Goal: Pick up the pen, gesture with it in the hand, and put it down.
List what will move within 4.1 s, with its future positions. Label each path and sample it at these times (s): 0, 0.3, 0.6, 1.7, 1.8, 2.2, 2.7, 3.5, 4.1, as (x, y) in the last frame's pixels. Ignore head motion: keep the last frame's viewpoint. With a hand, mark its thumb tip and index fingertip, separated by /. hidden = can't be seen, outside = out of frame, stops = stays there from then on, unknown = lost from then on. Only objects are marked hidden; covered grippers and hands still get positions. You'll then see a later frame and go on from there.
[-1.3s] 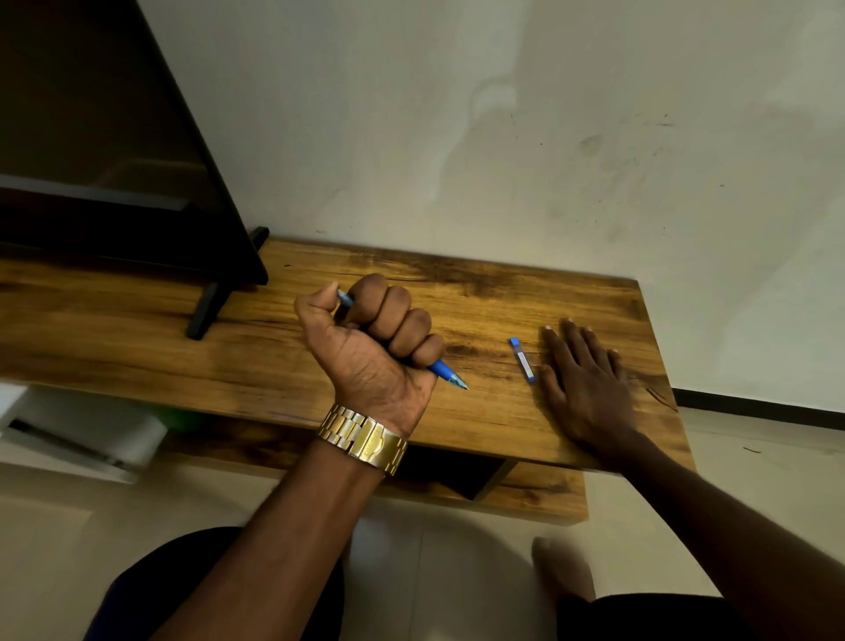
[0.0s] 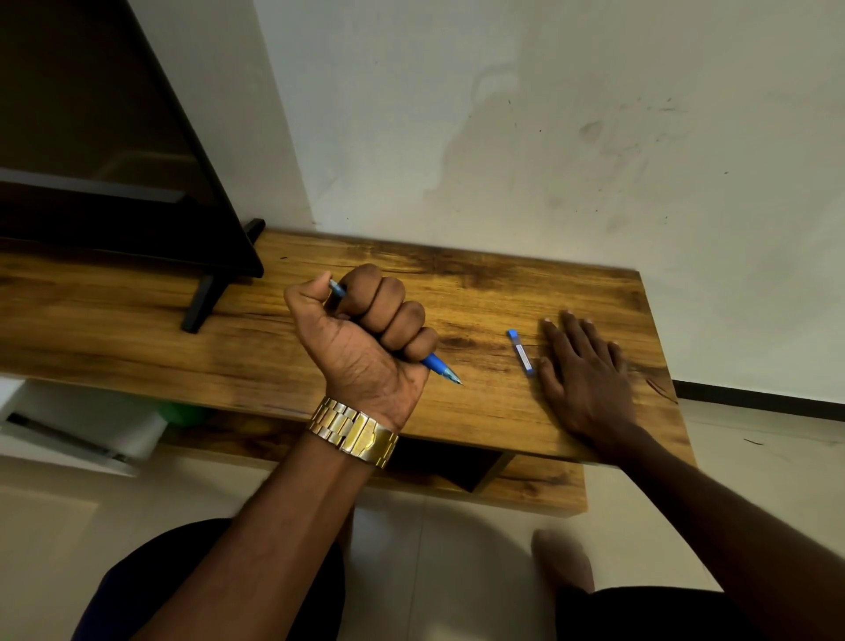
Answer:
blue mechanical pencil: (395, 332) (391, 331) (387, 329) (387, 334) (379, 330) (376, 331) (379, 333) (386, 338) (407, 326)
left hand: (336, 271)/(352, 320) (329, 272)/(352, 322) (329, 270)/(351, 320) (327, 276)/(346, 322) (322, 274)/(341, 319) (324, 277)/(332, 319) (323, 281)/(338, 321) (330, 283)/(346, 325) (380, 280)/(396, 282)
right hand: (541, 359)/(550, 318) (541, 358)/(551, 317) (542, 358)/(551, 317) (554, 349)/(560, 315) (589, 319)/(577, 300) (501, 371)/(514, 450) (466, 383)/(478, 463) (462, 384)/(475, 464) (573, 320)/(567, 385)

